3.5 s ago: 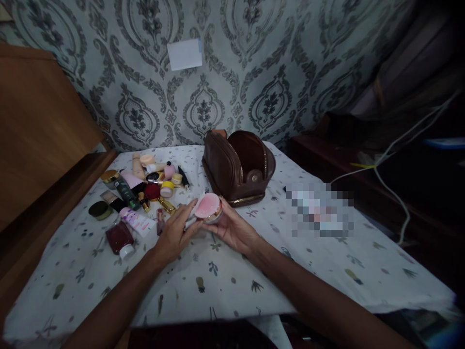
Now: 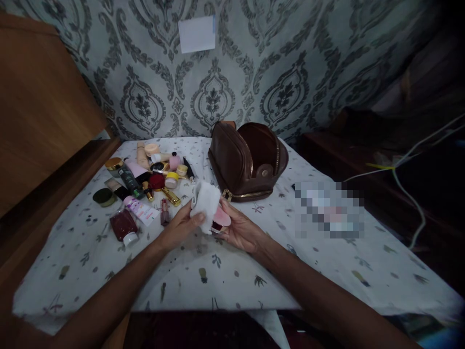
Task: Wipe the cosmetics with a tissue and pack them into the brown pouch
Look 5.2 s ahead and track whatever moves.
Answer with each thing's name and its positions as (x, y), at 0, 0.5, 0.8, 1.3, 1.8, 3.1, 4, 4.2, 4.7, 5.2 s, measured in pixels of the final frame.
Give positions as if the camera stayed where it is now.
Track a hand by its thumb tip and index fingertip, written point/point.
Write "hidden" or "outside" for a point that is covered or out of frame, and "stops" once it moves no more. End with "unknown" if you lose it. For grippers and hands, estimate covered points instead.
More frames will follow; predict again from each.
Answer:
round pink compact: (220, 218) (209, 214) (212, 215) (210, 212) (212, 216) (208, 224) (222, 204) (221, 204) (215, 207) (218, 204)
white tissue: (206, 204) (194, 193) (193, 194) (195, 196) (204, 201) (210, 207) (208, 209) (208, 210) (216, 221) (207, 213)
left hand: (207, 212)/(212, 206) (195, 199)/(201, 203) (198, 200)/(199, 203) (199, 202)/(202, 212) (193, 208)/(208, 195) (193, 216)/(215, 203) (198, 219)/(212, 226) (195, 218)/(210, 225) (198, 227)/(213, 232) (190, 214)/(199, 219)
right hand: (220, 201)/(209, 194) (215, 204)/(207, 200) (221, 203)/(205, 202) (219, 203)/(202, 207) (221, 202)/(207, 208) (218, 214)/(205, 207) (228, 190)/(211, 196) (226, 190)/(210, 197) (218, 194)/(204, 200) (216, 212)/(208, 202)

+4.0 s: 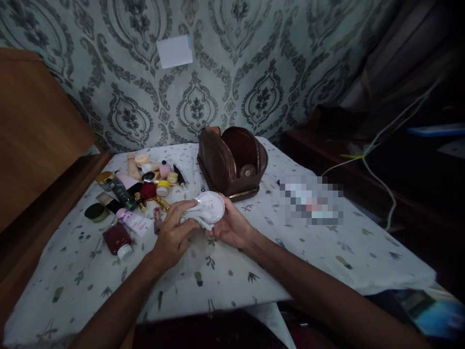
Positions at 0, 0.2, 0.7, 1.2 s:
white tissue: (196, 213) (197, 214) (205, 224) (197, 217)
left hand: (188, 223)/(202, 229) (185, 223)/(199, 228) (189, 231)/(202, 234) (180, 220)/(189, 224)
right hand: (215, 193)/(200, 201) (214, 193)/(199, 201) (207, 198)/(194, 205) (204, 215)/(197, 207)

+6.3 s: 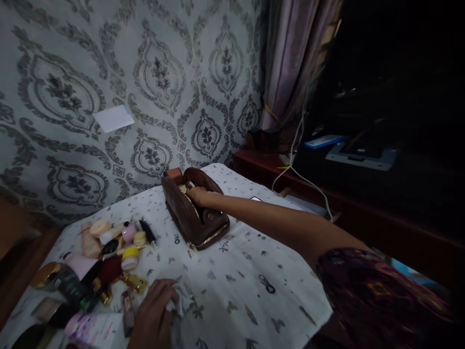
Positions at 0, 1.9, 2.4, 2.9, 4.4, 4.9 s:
white tissue: (179, 298) (168, 308) (162, 300) (156, 296) hidden hidden
left hand: (165, 306)/(176, 304) (164, 303)/(174, 308) (149, 301)/(158, 301) (141, 304)/(150, 300) (82, 271)/(67, 267) (76, 271)/(56, 270)

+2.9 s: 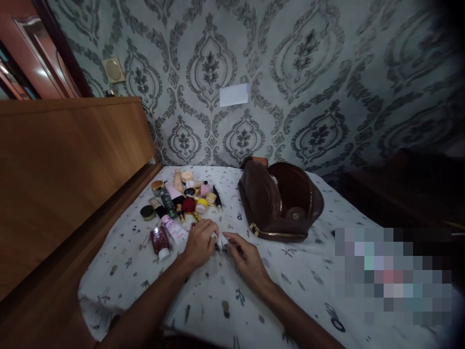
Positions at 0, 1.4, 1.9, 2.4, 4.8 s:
white tissue: (221, 240) hidden hidden hidden (173, 205)
dark green bottle: (168, 203) (168, 203) (169, 203) (174, 201) (219, 224)
left hand: (210, 237)/(217, 239) (174, 195)/(167, 188) (172, 193)/(164, 186) (173, 189)/(168, 186) (180, 206)/(175, 200)
right hand: (230, 244)/(221, 236) (229, 247)/(220, 246) (229, 247)/(220, 246) (229, 248)/(219, 246) (230, 234)/(231, 228)

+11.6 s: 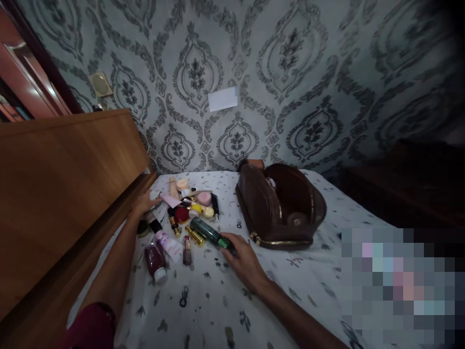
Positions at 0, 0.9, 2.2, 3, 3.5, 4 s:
white tissue: hidden (179, 220) (218, 279) (227, 258) (208, 269) (199, 284)
gold-lidded jar: hidden (186, 228) (223, 290) (223, 288) (216, 284) (212, 280)
right hand: (224, 249)/(219, 235) (212, 265)/(214, 237) (207, 298)/(206, 265) (206, 298)/(206, 274) (206, 304)/(205, 263) (210, 301)/(209, 268)

